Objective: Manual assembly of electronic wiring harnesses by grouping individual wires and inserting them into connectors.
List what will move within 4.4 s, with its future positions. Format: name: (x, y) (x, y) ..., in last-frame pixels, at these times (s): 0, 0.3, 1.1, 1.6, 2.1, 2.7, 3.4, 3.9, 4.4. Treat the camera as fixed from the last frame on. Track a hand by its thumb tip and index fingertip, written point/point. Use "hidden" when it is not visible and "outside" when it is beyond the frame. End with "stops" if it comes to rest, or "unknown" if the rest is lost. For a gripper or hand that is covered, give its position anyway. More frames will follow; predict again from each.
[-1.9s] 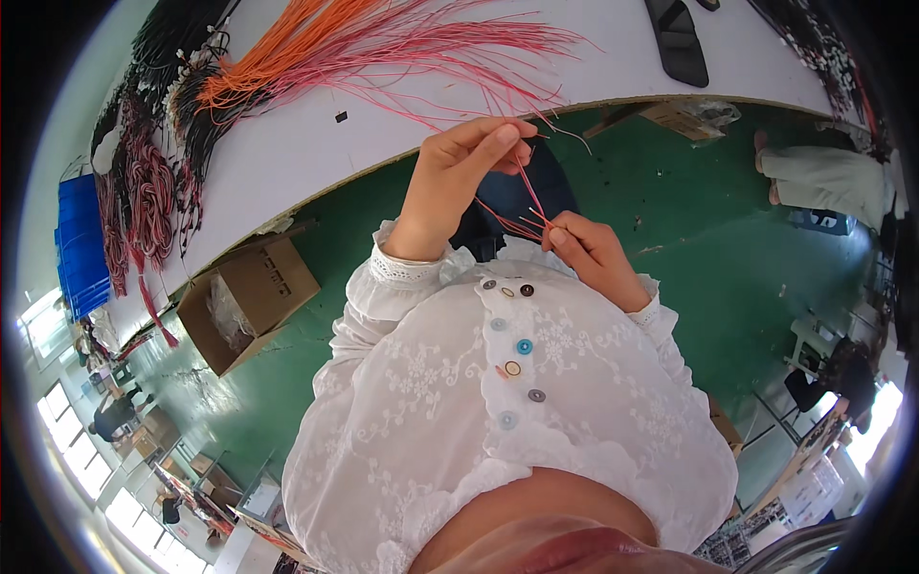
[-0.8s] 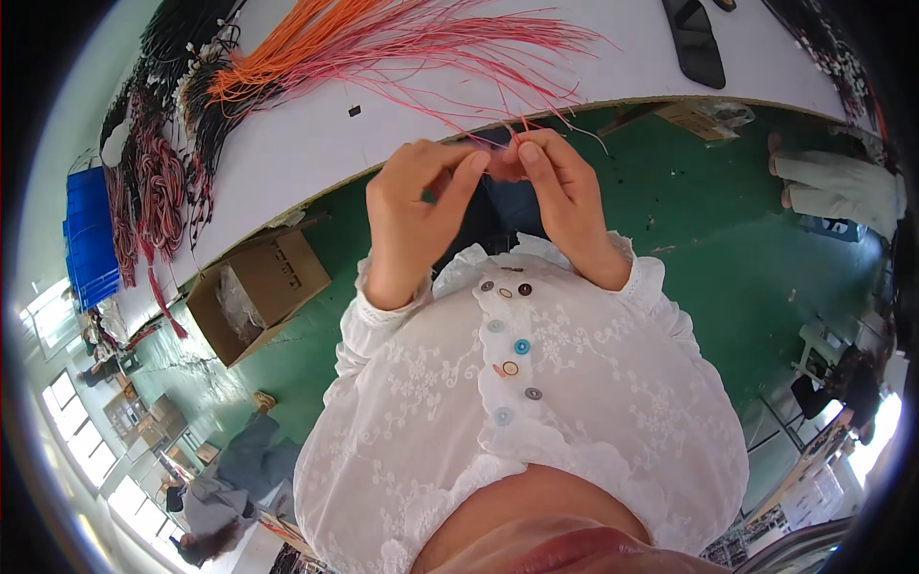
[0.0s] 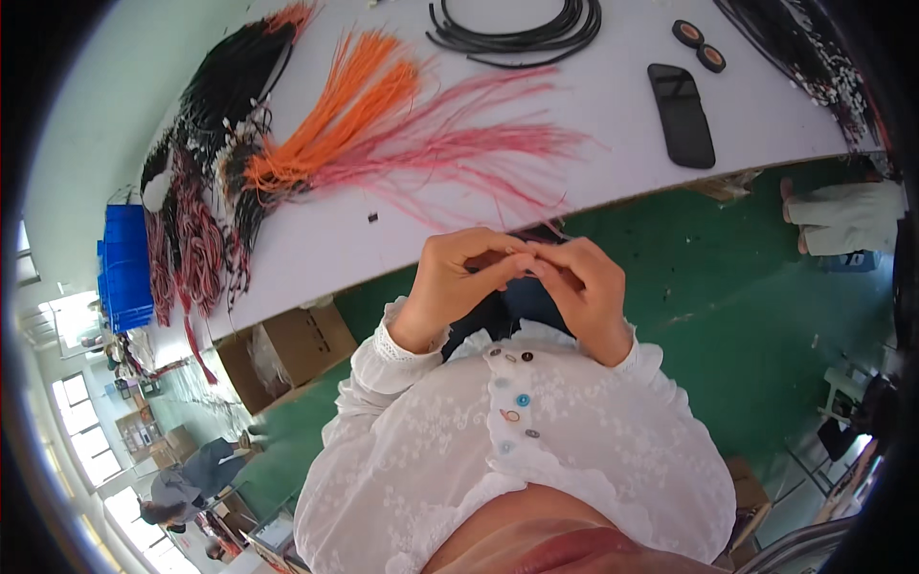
pink, orange and white wire bunch with white connector: (534, 250) (561, 240) (583, 261) (467, 299) (462, 316) (457, 320) (467, 332) (463, 327) (474, 323)
black sleeve tube: (553, 59) (553, 59) (544, 249) (437, 301) (416, 323) (420, 315) (429, 329) (423, 324) (431, 322)
left hand: (518, 253)/(522, 248) (558, 152)/(559, 143) (464, 284)/(474, 266) (424, 298)/(444, 266) (412, 341)/(417, 315) (411, 333)/(423, 303) (417, 341)/(424, 315) (416, 337)/(423, 314) (433, 334)/(430, 320)
right hand: (539, 263)/(538, 246) (602, 225)/(601, 218) (651, 192)/(632, 203) (466, 357)/(459, 354) (474, 319)/(468, 308) (476, 324)/(460, 318) (488, 332)/(478, 334) (488, 332)/(459, 334) (460, 329)/(435, 294)

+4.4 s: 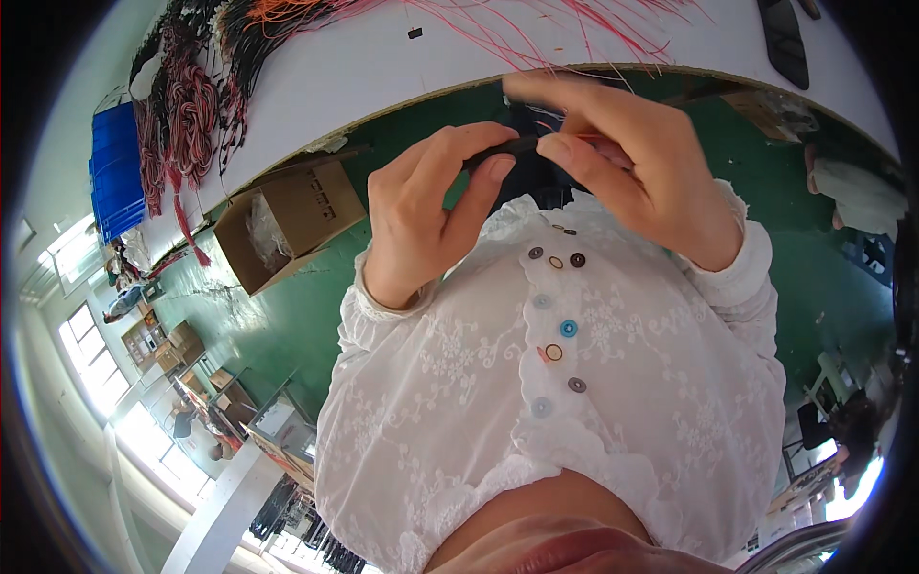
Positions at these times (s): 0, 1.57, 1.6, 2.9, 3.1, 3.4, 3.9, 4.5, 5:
pink, orange and white wire bunch with white connector: (582, 143) (474, 150) (474, 150) (476, 129) (476, 152) (443, 196) (429, 231) (480, 240) (497, 210)
black sleeve tube: (495, 149) (404, 169) (404, 170) (419, 226) (414, 236) (398, 258) (408, 296) (448, 241) (467, 216)
left hand: (502, 162)/(506, 138) (413, 172)/(412, 156) (419, 175)/(419, 160) (416, 162)/(424, 152) (407, 169)/(410, 162) (378, 217)/(378, 211) (381, 252)/(382, 245) (447, 247)/(455, 238) (465, 224)/(472, 225)
right hand: (558, 150)/(530, 93) (507, 147)/(508, 144) (508, 146)/(509, 143) (579, 92)/(561, 73) (574, 74)/(556, 60) (560, 141)/(523, 127) (526, 163)/(495, 148) (509, 241)/(511, 236) (528, 216)/(522, 204)

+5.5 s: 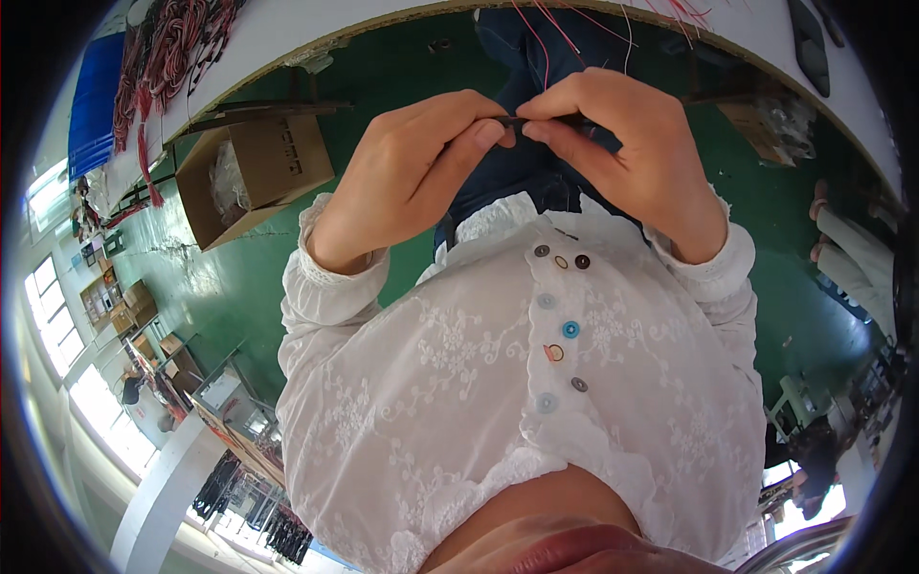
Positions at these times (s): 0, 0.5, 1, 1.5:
pink, orange and white wire bunch with white connector: (526, 121) (529, 118) (409, 81) (215, 205)
black sleeve tube: (507, 122) (500, 113) (427, 189) (376, 265)
left hand: (485, 127)/(494, 132) (493, 121)/(503, 123) (354, 126)/(386, 125) (225, 248)/(227, 229)
right hand: (549, 131)/(543, 111) (554, 121)/(546, 98) (538, 144)/(533, 156) (451, 118)/(439, 124)

